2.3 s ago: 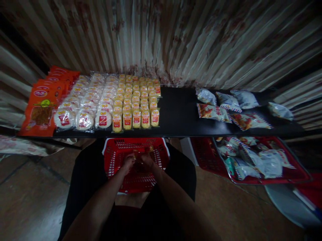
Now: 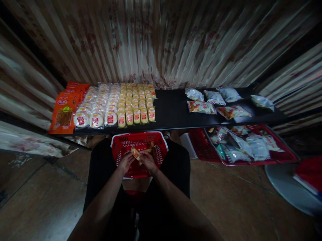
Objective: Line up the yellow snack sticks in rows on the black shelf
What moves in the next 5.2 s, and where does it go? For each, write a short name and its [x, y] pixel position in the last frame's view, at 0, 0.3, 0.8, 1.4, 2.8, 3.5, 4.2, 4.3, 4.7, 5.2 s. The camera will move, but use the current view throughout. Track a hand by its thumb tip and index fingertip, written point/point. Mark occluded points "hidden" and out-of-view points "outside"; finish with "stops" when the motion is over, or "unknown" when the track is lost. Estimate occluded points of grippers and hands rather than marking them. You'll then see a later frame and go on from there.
yellow snack stick with red label: [136, 154] [136, 154] [134, 152] [133, 154] [138, 154] [147, 145] [160, 138] [161, 137] [170, 125] [169, 113]
left hand: [133, 154]/[131, 152] [133, 153]/[130, 152] [134, 153]/[131, 151] [133, 155]/[132, 151] [136, 155]/[136, 153] [146, 150]/[146, 148] [158, 146]/[159, 144] [159, 146]/[160, 143] [169, 136]/[172, 132] [170, 122]/[174, 121]
right hand: [139, 156]/[140, 154] [139, 155]/[141, 153] [137, 156]/[137, 155] [140, 153]/[140, 151] [139, 154]/[138, 154] [150, 146]/[145, 147] [162, 143]/[161, 138] [162, 142]/[162, 138] [170, 131]/[170, 128] [170, 120]/[169, 117]

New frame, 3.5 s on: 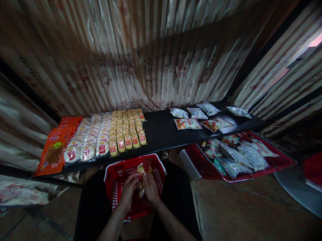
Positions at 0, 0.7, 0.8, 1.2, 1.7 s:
yellow snack stick with red label: [141, 171] [153, 161] [154, 161] [159, 147] [157, 135]
left hand: [139, 178]/[140, 176] [151, 172]/[152, 169] [152, 171]/[153, 168] [159, 159]/[162, 155] [159, 144]/[162, 142]
right hand: [145, 173]/[140, 175] [155, 167]/[154, 162] [155, 166]/[155, 161] [161, 153]/[161, 149] [159, 141]/[158, 138]

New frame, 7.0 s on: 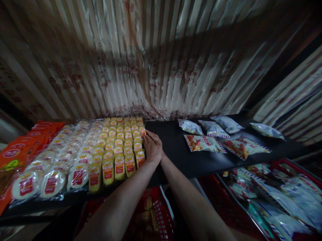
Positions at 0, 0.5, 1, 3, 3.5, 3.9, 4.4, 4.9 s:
yellow snack stick with red label: hidden hidden hidden hidden [128, 227] [127, 218] [123, 218] [121, 226]

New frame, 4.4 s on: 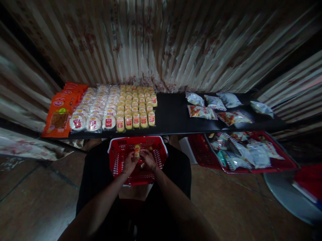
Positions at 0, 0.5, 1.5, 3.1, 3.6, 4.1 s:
yellow snack stick with red label: [137, 151] [137, 153] [136, 159] [132, 157] [131, 156] [137, 155]
left hand: [137, 158]/[136, 153] [135, 160]/[134, 153] [133, 164]/[135, 156] [129, 160]/[133, 158] [129, 160]/[131, 158] [134, 160]/[134, 154]
right hand: [140, 153]/[141, 152] [140, 155]/[141, 153] [140, 155]/[139, 154] [138, 157]/[136, 153] [137, 158]/[136, 155] [135, 159]/[135, 157]

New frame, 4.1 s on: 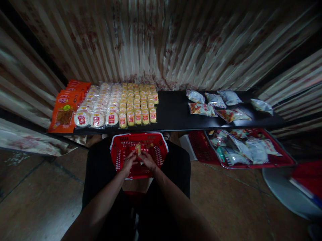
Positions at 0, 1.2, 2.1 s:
yellow snack stick with red label: [138, 151] [146, 150] [167, 130]
left hand: [136, 156]/[136, 150] [144, 154]/[143, 153] [164, 138]/[164, 132]

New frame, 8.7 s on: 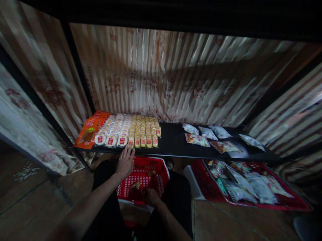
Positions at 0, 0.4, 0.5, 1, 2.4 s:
left hand: [132, 160]/[135, 151] [136, 147]/[137, 138] [136, 146]/[138, 138] [136, 146]/[138, 138] [141, 145]/[141, 137]

